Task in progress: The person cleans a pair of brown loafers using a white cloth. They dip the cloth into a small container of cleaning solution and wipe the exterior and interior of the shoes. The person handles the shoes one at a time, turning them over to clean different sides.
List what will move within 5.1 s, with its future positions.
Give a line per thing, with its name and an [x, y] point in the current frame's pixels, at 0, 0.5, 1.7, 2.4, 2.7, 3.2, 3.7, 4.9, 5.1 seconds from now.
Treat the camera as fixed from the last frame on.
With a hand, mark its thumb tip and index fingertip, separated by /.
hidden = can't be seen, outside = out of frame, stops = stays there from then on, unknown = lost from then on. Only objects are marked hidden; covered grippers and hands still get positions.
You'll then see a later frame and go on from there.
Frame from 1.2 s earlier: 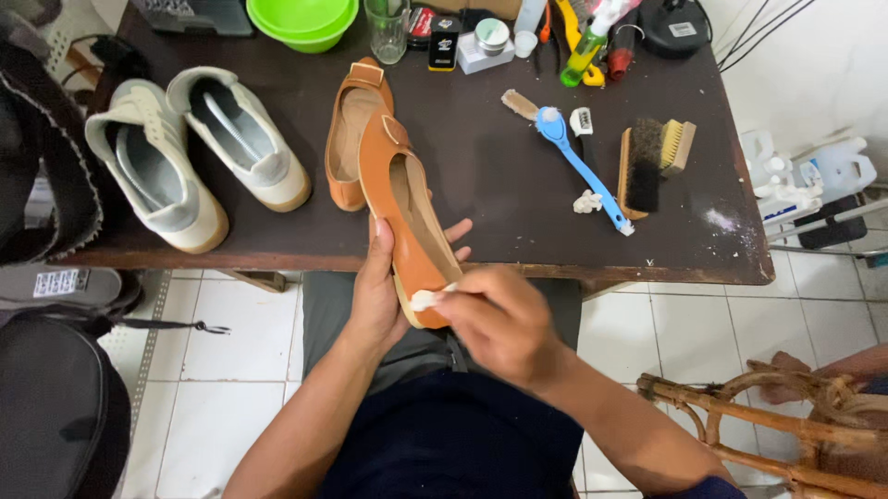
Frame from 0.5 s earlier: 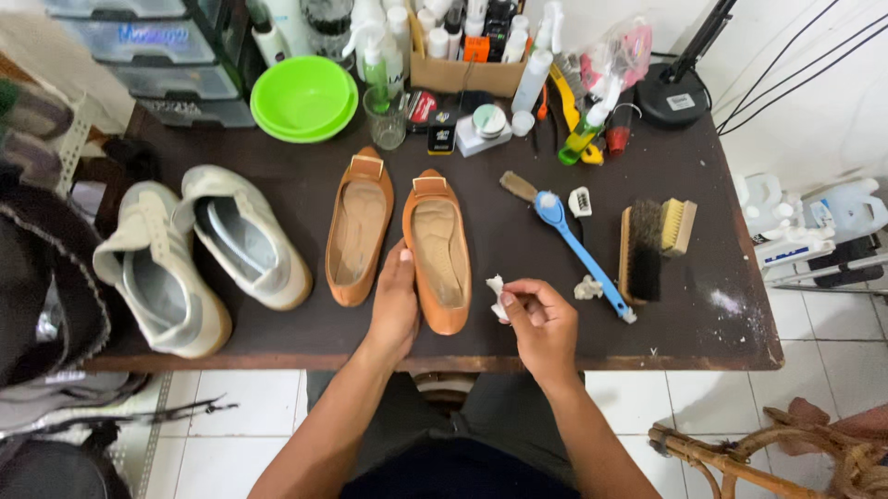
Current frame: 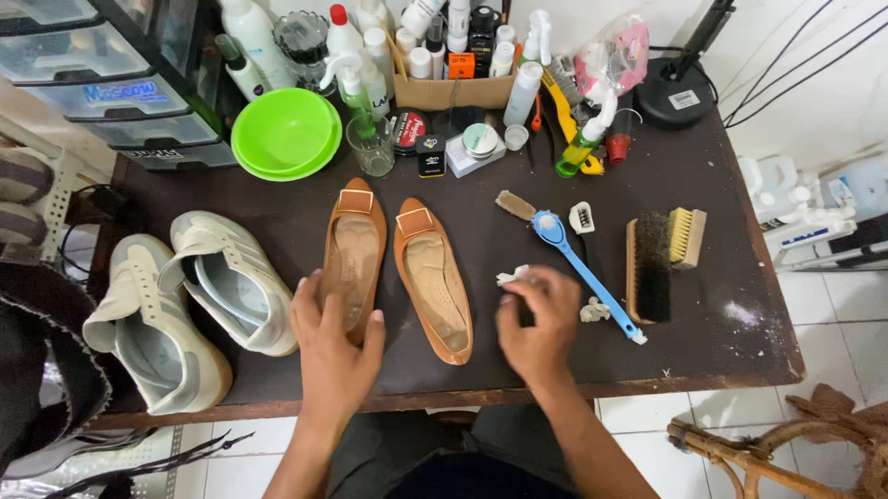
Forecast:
brown loafer with buckle: [431, 281] [413, 283] [447, 263] stops
brown loafer with buckle: [354, 254] [355, 246] [391, 273] stops
small white cloth wad: [513, 276] [521, 282] [521, 282] [521, 282] [521, 282] [521, 282] [521, 282] [487, 264] [451, 246]
small crumpled white wad: [594, 310] [594, 310] [594, 310] [594, 310] [594, 310] [571, 299] [545, 292] [605, 252] [605, 252]
blue long-handled brush: [587, 274] [587, 274] [577, 258] [620, 226] [637, 231] [638, 250] stops
wooden brush with dark bristles: [648, 268] [648, 268] [648, 268] [648, 268] [683, 253] [678, 260] stops
left hand: [374, 316]/[354, 295] [362, 303]/[341, 338] [381, 303]/[365, 275] [369, 301]/[362, 283] [371, 305]/[363, 286] [370, 306]/[364, 288] [371, 307]/[363, 288] [370, 308]/[356, 279] [368, 308]/[356, 283]
right hand: [511, 294]/[506, 286] [437, 311]/[426, 300] [581, 273]/[594, 260] [610, 257]/[615, 236] [628, 259]/[631, 246] [572, 297]/[566, 289] [544, 292]/[543, 271] [493, 263]/[488, 254] [458, 248]/[450, 243]

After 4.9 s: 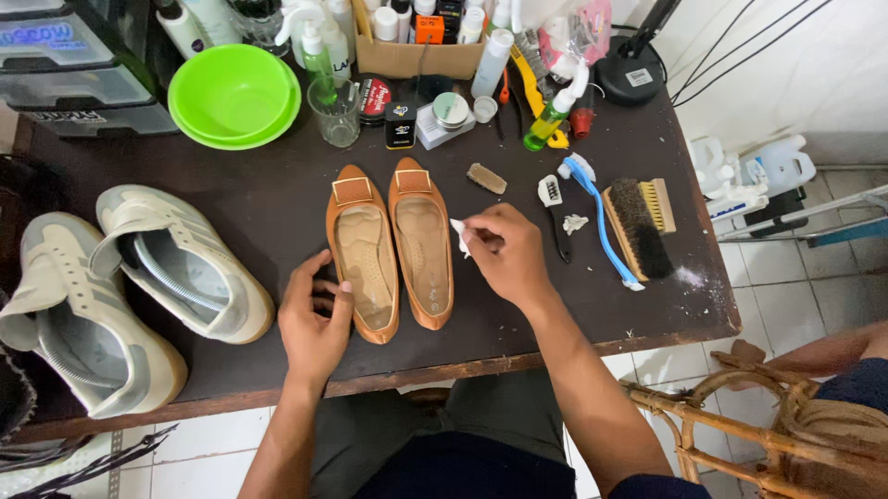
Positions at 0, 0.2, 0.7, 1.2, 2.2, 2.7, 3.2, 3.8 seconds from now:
small white cloth wad: [461, 236] [424, 218] hidden hidden hidden hidden hidden hidden
left hand: [342, 284]/[325, 253] [340, 284]/[325, 258] [412, 341]/[430, 313] [413, 344]/[425, 309] [408, 347]/[426, 313] [407, 342]/[423, 315] stops
right hand: [468, 234]/[464, 224] [432, 219]/[424, 214] [427, 284]/[430, 288] [418, 287]/[413, 288] [414, 271]/[416, 269] [424, 283]/[424, 283] [432, 290]/[428, 289] [426, 265]/[435, 264]

